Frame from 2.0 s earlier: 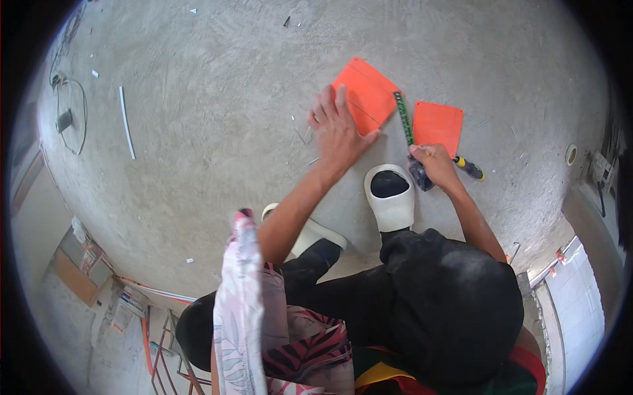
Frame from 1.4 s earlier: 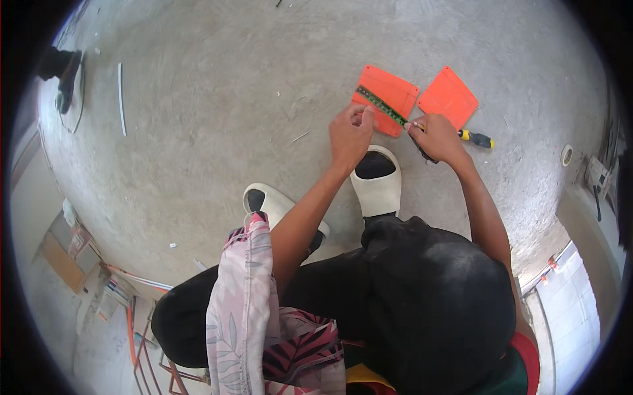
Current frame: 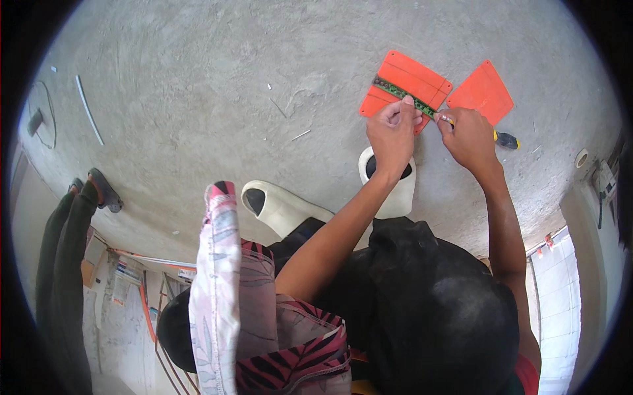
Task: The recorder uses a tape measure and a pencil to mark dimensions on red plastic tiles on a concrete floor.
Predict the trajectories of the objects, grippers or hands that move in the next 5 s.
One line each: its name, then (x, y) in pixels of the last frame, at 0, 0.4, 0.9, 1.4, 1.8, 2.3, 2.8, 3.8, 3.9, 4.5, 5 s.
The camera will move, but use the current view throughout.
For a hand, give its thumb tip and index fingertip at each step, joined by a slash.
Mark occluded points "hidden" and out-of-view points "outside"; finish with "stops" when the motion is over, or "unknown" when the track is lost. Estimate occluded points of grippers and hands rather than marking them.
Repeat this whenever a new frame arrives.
black tape measure with green blade: (427, 111) (429, 107) (433, 102) (433, 103) (432, 104) (431, 104) (440, 138) (430, 137) (431, 136) (429, 139) (430, 132)
yellow pencil: (447, 119) (448, 118) (455, 110) (452, 108) (452, 110) (449, 110) (453, 110) (415, 92) (415, 91) (418, 87) (422, 86)
right hand: (440, 118)/(442, 122) (441, 117)/(443, 117) (442, 110)/(447, 113) (442, 109)/(453, 116) (442, 110)/(449, 114) (444, 110)/(447, 110) (444, 111)/(449, 106) (398, 91)/(402, 84) (398, 91)/(403, 84) (405, 89)/(406, 82) (411, 85)/(411, 74)

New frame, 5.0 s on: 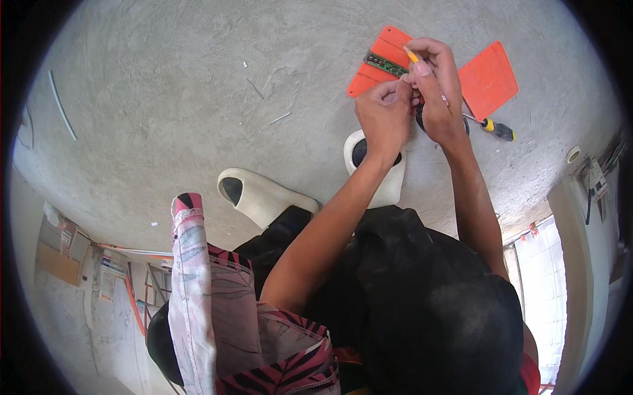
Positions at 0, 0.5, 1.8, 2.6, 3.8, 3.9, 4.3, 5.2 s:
black tape measure with green blade: (425, 118) (428, 126) (428, 126) (432, 116) (422, 146) (417, 147) (389, 161) (426, 165)
yellow pencil: (422, 68) (412, 73) (414, 71) (466, 93) (442, 116) (439, 119) (420, 124) (466, 147)
left hand: (407, 79)/(413, 89) (408, 84)/(411, 92) (406, 82)/(410, 94) (406, 76)/(415, 91) (413, 104)/(412, 104) (412, 104)/(410, 103) (388, 98)/(394, 103) (427, 131)/(411, 112)
right hand: (409, 66)/(410, 54) (394, 67)/(397, 63) (395, 64)/(397, 61) (434, 62)/(432, 51) (425, 114)/(425, 108) (421, 115)/(421, 109) (397, 122)/(397, 116) (440, 139)/(457, 144)

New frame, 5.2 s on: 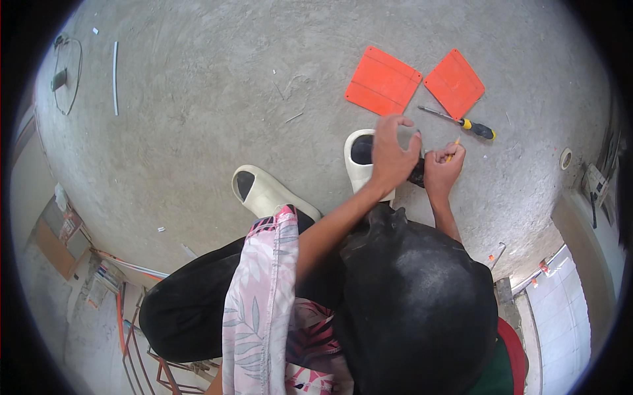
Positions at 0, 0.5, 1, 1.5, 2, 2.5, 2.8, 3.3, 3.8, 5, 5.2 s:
orange-red square plastic tile: (383, 83) (385, 83) (394, 87) (374, 83) (376, 86) (378, 88) (365, 50) (368, 51) (367, 50) stops
orange-red square plastic tile: (454, 85) (454, 85) (454, 85) (454, 85) (454, 85) (456, 85) (455, 85) (442, 90) (434, 67) (395, 67) (396, 63)
yellow and black screwdriver: (463, 123) (463, 123) (464, 123) (445, 147) (447, 141) (452, 147) stops
left hand: (411, 130)/(397, 117) (393, 115)/(360, 76) (363, 88)/(363, 68) (340, 67)/(353, 59) (354, 80)/(349, 59) (360, 88)/(345, 75) (343, 53)/(334, 51) (340, 55)/(331, 52) (337, 65)/(327, 51) (366, 86)/(354, 87) (359, 83)/(352, 87)
right hand: (429, 148)/(444, 151) (449, 137)/(453, 134) (469, 134)/(472, 123) (454, 157)/(455, 145) (453, 142)/(463, 133) (456, 101)/(483, 99) (455, 97)/(483, 83) (462, 84)/(463, 79) (454, 55)/(453, 52) (416, 185)/(434, 160) (416, 186)/(436, 158)

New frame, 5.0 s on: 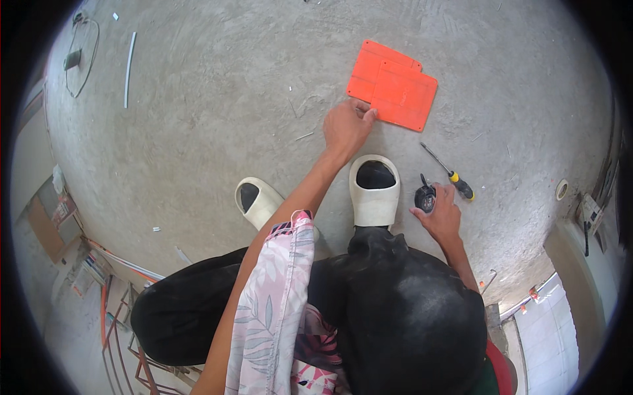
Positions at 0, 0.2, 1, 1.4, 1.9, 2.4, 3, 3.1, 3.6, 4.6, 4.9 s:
black tape measure with green blade: (425, 198) (423, 200) (412, 126) (415, 120) (423, 110) (423, 105) (425, 109) (425, 110) (426, 104) (432, 109) (434, 110)
yellow pencil: hidden hidden hidden hidden hidden hidden hidden hidden hidden (422, 91) (422, 75)
left hand: (374, 113)/(362, 112) (368, 108)/(360, 112) (390, 110)/(388, 112) (399, 105)/(399, 109) (393, 93)/(391, 99) (403, 97)/(407, 106) stops
right hand: (412, 211)/(432, 187) (413, 212)/(434, 186) (407, 146)/(413, 109) (414, 141)/(411, 98) (423, 131)/(414, 98) (423, 121)/(414, 96) (426, 126)/(415, 94) (426, 127)/(418, 95) (419, 117)/(418, 92) (423, 75)/(422, 72) (431, 58)/(412, 76)

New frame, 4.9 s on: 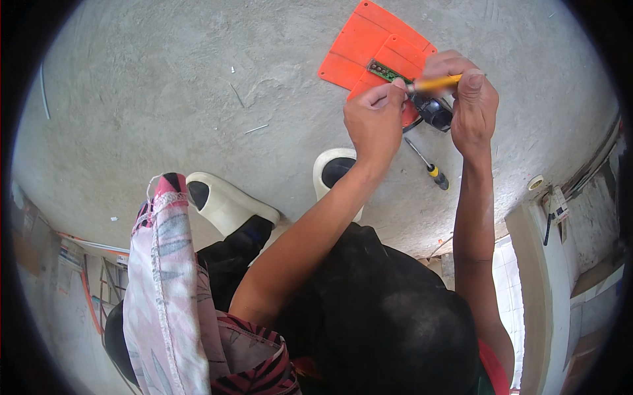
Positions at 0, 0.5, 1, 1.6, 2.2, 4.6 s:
black tape measure with green blade: (435, 112) (424, 106) (428, 109) stops
yellow pencil: (442, 82) (420, 62) (430, 71) (412, 62) (403, 61) (421, 57)
right hand: (470, 71)/(423, 69) (428, 65)/(424, 49) (416, 78)/(410, 66) (399, 67)/(396, 62) (393, 68)/(392, 65) (406, 65)/(403, 57)

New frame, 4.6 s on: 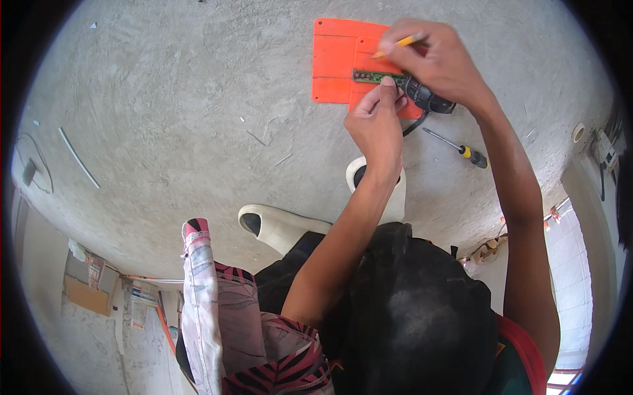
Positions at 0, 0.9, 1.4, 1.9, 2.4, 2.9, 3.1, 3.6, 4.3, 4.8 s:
black tape measure with green blade: (430, 97) (485, 111) stops
yellow pencil: (400, 44) (499, 109) (410, 143) (385, 142) (387, 149) (365, 177) (364, 181) (431, 86) (422, 91) (423, 93)
white plastic strip: (78, 159) (78, 159) (78, 159) (78, 159) (78, 159) (82, 135) (88, 144) (183, 84) (388, 81) (381, 79)
left hand: (383, 77)/(396, 84) (415, 132)/(407, 145) (307, 95)/(305, 102) (326, 97)/(321, 94) (90, 137)/(88, 133) (78, 159)/(75, 165) (84, 144)/(81, 146) (158, 90)/(169, 85) (350, 83)/(332, 79) (356, 87)/(341, 82)
right hand: (387, 60)/(384, 51) (470, 101)/(483, 91) (405, 138)/(406, 132) (378, 142)/(386, 139) (374, 147)/(379, 147) (351, 170)/(355, 170) (358, 175)/(361, 175) (398, 111)/(418, 80) (407, 87)/(404, 71) (403, 86)/(397, 68)

